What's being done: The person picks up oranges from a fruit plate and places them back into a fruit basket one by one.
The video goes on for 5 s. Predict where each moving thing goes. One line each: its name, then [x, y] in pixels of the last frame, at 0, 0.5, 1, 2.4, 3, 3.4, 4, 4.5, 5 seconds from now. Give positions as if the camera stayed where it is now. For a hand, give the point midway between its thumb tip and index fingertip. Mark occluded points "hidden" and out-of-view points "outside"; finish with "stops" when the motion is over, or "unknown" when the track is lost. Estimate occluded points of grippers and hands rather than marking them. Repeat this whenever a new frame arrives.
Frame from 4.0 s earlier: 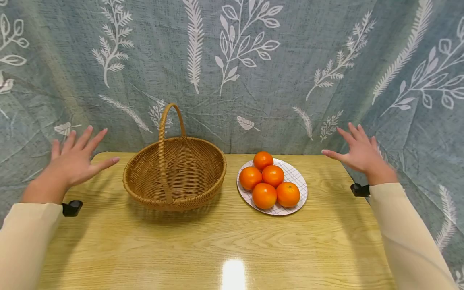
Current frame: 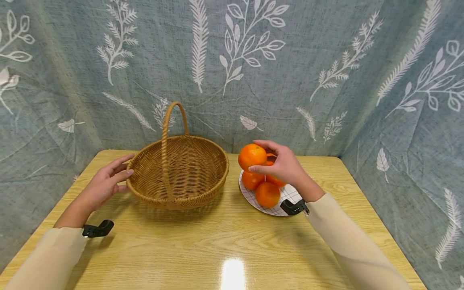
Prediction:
orange: [252, 158] [232, 149] [206, 143] [166, 164] [169, 178] [167, 180] [172, 182] stops
right hand: [242, 155] [221, 145] [196, 141] [159, 159] [161, 174] [159, 175] [161, 169] [195, 156] [242, 160]

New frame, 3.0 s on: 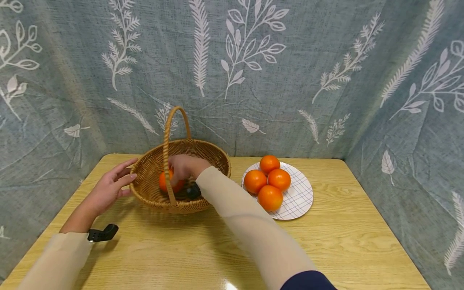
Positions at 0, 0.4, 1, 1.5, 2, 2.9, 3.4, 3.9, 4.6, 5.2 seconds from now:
orange: [270, 198] [270, 198] [270, 198] [270, 198] [270, 198] [270, 198] [270, 197] [270, 197] [263, 185] [242, 162]
right hand: [164, 177] [162, 178] [163, 172] [196, 159] [243, 162] [259, 190] [258, 193] [259, 194] [252, 182] [232, 159]

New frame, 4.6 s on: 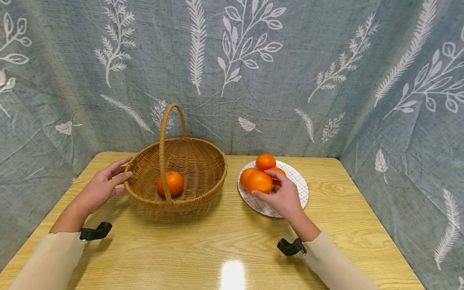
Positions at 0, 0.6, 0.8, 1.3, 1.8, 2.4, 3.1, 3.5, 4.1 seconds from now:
orange: [260, 184] [239, 161] [229, 153] [203, 146] [184, 146] [177, 157] [184, 166] stops
right hand: [249, 181] [229, 157] [219, 150] [194, 143] [175, 143] [168, 154] [173, 166] [173, 162] [193, 144]

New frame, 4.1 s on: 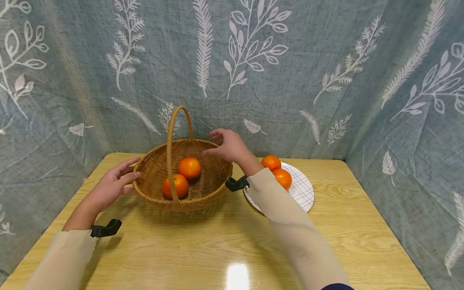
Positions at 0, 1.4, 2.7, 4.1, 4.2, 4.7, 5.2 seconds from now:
orange: [281, 179] [280, 179] [280, 177] [243, 156] [239, 153] [212, 151] [204, 171]
right hand: [199, 145] [265, 174] [266, 174] [231, 152] [227, 150] [201, 149] [192, 167]

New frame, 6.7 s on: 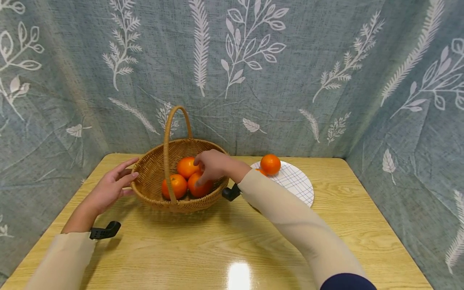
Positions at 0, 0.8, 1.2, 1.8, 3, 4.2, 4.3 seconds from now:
orange: [260, 174] [260, 174] [260, 174] [255, 180] [250, 168] [190, 147] [186, 148]
right hand: [187, 173] [230, 153] [251, 165] [248, 174] [242, 163] [183, 144] [178, 144]

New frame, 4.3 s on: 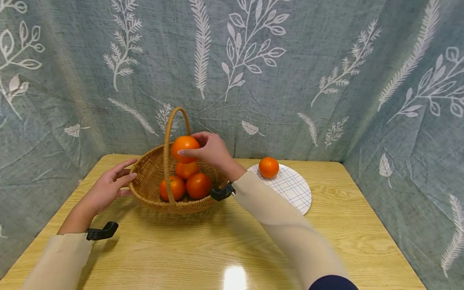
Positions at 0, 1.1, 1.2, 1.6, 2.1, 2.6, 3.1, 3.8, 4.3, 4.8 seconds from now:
orange: [186, 149] [165, 162] [164, 162] [162, 164] [161, 167] stops
right hand: [178, 145] [157, 162] [156, 163] [156, 166] [154, 170] [162, 156] [187, 147] [247, 150] [258, 159] [256, 161]

